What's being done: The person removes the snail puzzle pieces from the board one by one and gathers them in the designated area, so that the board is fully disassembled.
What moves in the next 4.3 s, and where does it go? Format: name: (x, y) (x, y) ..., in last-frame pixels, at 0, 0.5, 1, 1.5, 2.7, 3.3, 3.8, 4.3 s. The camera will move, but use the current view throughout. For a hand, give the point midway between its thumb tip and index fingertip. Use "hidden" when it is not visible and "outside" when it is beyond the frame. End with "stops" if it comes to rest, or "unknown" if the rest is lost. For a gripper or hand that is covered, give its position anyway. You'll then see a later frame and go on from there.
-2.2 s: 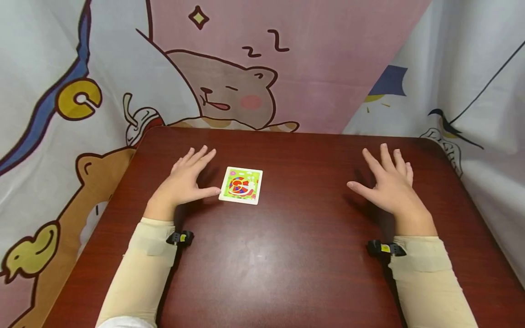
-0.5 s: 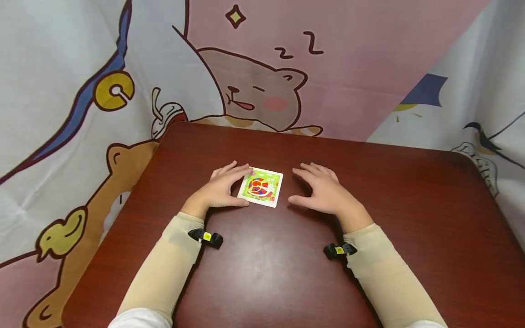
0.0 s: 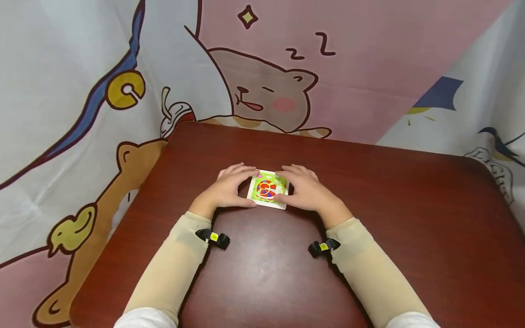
green puzzle piece with pink flower: (260, 175) (260, 175) (260, 175) (260, 175) (259, 175) (257, 175) (256, 175) (273, 173)
right hand: (281, 185) (268, 180) (268, 178) (267, 178) (267, 176) (264, 176) (262, 175) (278, 174)

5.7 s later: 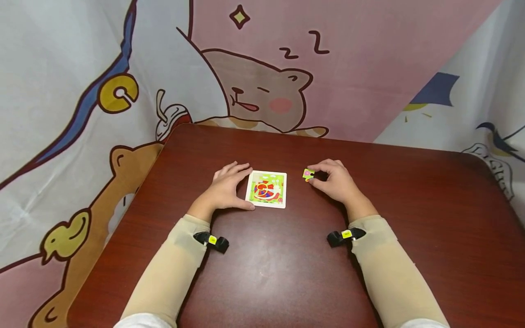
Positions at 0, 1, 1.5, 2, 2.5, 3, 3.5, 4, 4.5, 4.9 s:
right hand: (315, 174) (317, 172) (304, 169) (281, 177) (272, 181) stops

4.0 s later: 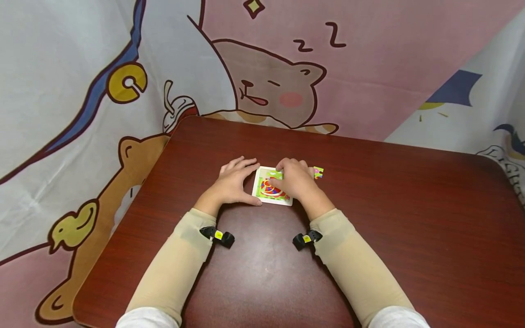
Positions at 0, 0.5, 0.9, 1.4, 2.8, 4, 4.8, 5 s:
green edge puzzle piece with tabs: (276, 174) (276, 174) (276, 174) (276, 174) (275, 174) (278, 169) (306, 171) (315, 171)
right hand: (279, 176) (280, 177) (279, 176) (280, 177) (281, 176) (281, 170) (313, 171) (322, 171)

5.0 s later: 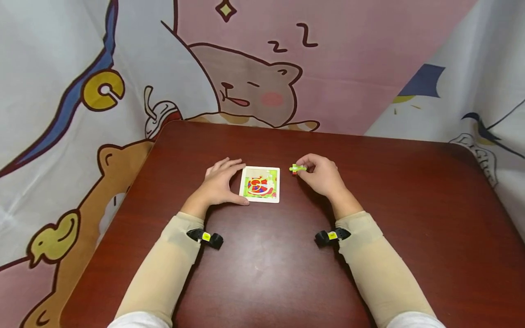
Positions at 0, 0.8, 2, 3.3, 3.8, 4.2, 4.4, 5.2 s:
green edge puzzle piece with tabs: (298, 169) (321, 169) (319, 169) stops
right hand: (305, 169) (327, 170) (327, 167) (280, 177) stops

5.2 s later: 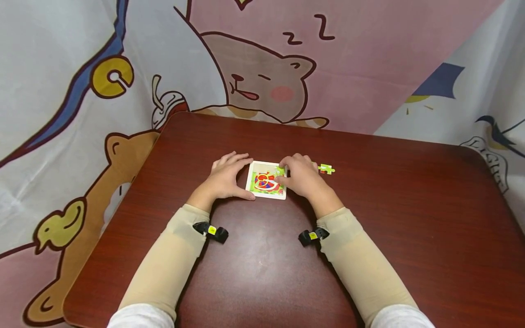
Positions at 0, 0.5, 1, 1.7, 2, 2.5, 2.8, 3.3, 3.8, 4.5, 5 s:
green corner puzzle piece: (280, 170) (280, 170) (280, 170) (280, 169) (280, 169) (280, 167) (291, 162) (326, 160) (347, 161) (355, 170) (351, 170)
right hand: (283, 174) (284, 173) (284, 173) (284, 172) (284, 172) (285, 169) (297, 163) (334, 159) (356, 159) (363, 167) (359, 167)

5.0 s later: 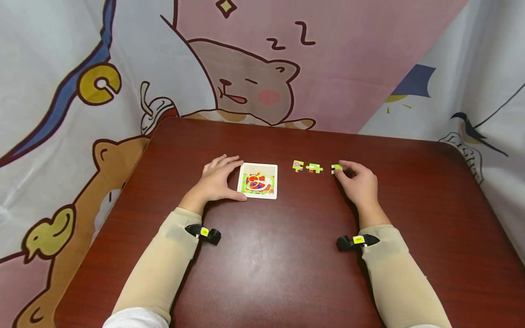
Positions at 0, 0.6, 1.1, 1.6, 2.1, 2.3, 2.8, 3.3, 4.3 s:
right hand: (345, 166) (344, 166) (340, 160) (313, 168) (293, 167) (285, 167) (263, 169) (252, 176) (250, 177)

